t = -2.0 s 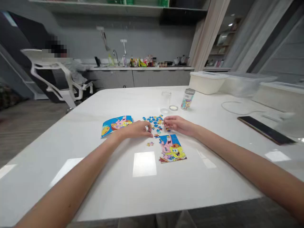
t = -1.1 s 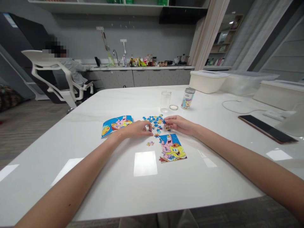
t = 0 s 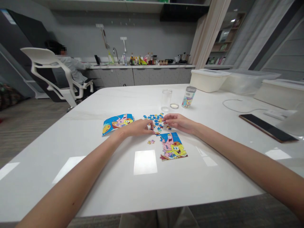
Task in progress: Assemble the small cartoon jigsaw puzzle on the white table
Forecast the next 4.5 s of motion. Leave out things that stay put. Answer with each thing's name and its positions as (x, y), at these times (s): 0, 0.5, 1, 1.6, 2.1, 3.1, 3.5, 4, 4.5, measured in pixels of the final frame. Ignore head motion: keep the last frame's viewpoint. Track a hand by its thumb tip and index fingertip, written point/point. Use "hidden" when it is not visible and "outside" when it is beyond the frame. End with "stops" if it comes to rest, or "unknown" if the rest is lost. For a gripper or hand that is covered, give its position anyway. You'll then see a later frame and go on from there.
left hand: (155, 133)/(153, 131) (146, 134)/(152, 132) (148, 134)/(151, 131) (150, 134)/(152, 131) (153, 133)/(154, 130) (153, 137)/(155, 137) (154, 136)/(152, 135) (153, 134)/(154, 136) (155, 136)/(155, 137)
right hand: (165, 122)/(164, 119) (165, 122)/(162, 119) (165, 121)/(164, 119) (165, 119)/(164, 119) (165, 122)/(165, 119) (165, 125)/(165, 126) (165, 126)/(164, 125) (165, 125)/(167, 123) (169, 120)/(168, 118)

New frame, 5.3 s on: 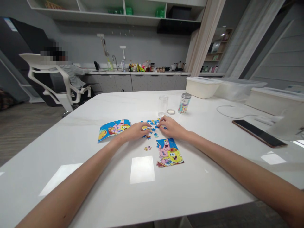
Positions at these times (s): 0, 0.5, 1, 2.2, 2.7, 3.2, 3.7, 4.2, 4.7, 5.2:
pink and yellow puzzle piece: (148, 148) (148, 148) (148, 148) (148, 147) (149, 149) (150, 151) (154, 140) (153, 138) (158, 148) (158, 155)
left hand: (149, 132)/(152, 128) (149, 134)/(154, 131) (153, 133)/(153, 134) (147, 152)/(145, 147) (147, 151)/(148, 148) (150, 153)/(147, 151) (154, 146)/(151, 144) (154, 145)/(147, 142) (151, 175)/(157, 172) (151, 173)/(161, 171)
right hand: (160, 128)/(156, 128) (156, 131)/(154, 130) (157, 131)/(157, 132) (163, 128)/(162, 130) (163, 129)/(162, 131) (161, 131)/(160, 133) (154, 144)/(156, 139) (158, 142)/(154, 140) (158, 148)/(158, 148) (158, 153)/(157, 155)

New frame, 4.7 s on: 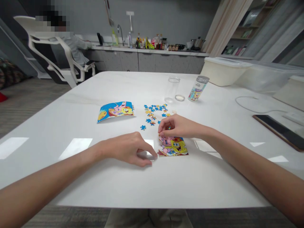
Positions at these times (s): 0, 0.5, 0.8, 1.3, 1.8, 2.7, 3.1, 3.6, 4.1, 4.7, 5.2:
pink and yellow puzzle piece: (160, 136) (159, 144) (159, 144) (160, 145) (161, 142) (161, 142) (161, 142) (161, 142) hidden hidden hidden
left hand: (150, 163)/(157, 161) (150, 161)/(161, 160) (150, 161)/(161, 160) (150, 161)/(161, 160) (151, 160)/(160, 159) (153, 151)/(158, 144) (155, 151)/(159, 145) (153, 149)/(156, 144) (143, 124)/(143, 121) (149, 129)/(152, 127) (152, 134)/(151, 133)
right hand: (161, 137)/(160, 136) (160, 142)/(159, 144) (160, 145)/(159, 146) (160, 145)/(162, 145) (162, 139)/(162, 141) (164, 121)/(165, 122) (165, 121)/(164, 122) (179, 115)/(179, 116) (182, 114)/(180, 115) (178, 114)/(177, 116) (168, 119)/(166, 120)

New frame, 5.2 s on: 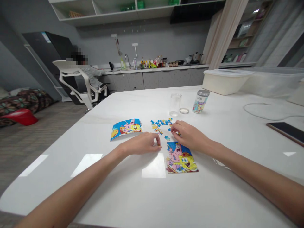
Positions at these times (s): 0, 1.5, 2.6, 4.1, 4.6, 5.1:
red and blue puzzle piece: (160, 146) (162, 162) (162, 159) (164, 160) stops
left hand: (160, 149)/(160, 148) (164, 162)/(165, 162) (165, 160)/(162, 156) (167, 161)/(163, 157) stops
right hand: (175, 133)/(173, 134) (176, 167)/(179, 165) (175, 131)/(170, 130) (184, 127)/(175, 126) (183, 129)/(172, 128) (176, 163)/(178, 158)

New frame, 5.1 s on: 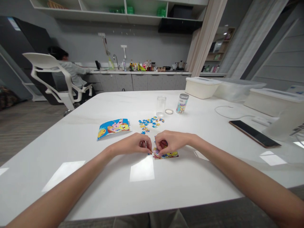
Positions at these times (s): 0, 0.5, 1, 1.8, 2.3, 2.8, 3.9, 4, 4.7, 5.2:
left hand: (152, 154)/(151, 153) (153, 152)/(153, 154) (152, 155)/(152, 158) (147, 154)/(146, 151) (146, 145)/(144, 148) (147, 144)/(146, 148) (138, 136)/(142, 136) (138, 136)/(142, 136) (140, 139)/(143, 136) (139, 139)/(144, 136)
right hand: (160, 157)/(162, 152) (159, 157)/(162, 153) (159, 157)/(163, 153) (157, 152)/(162, 149) (167, 125)/(164, 123) (163, 127)/(159, 125) (162, 128)/(158, 128) (163, 128)/(159, 129) (162, 129)/(158, 131) (162, 130)/(157, 131)

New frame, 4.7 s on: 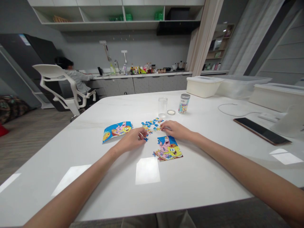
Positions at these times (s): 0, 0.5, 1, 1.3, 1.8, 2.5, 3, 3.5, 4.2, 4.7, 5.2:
left hand: (144, 141)/(147, 138) (143, 141)/(148, 138) (146, 143)/(148, 139) (145, 143)/(149, 139) (145, 140)/(149, 138) (145, 139)/(148, 136) (146, 140)/(148, 137) (148, 143)/(151, 139) stops

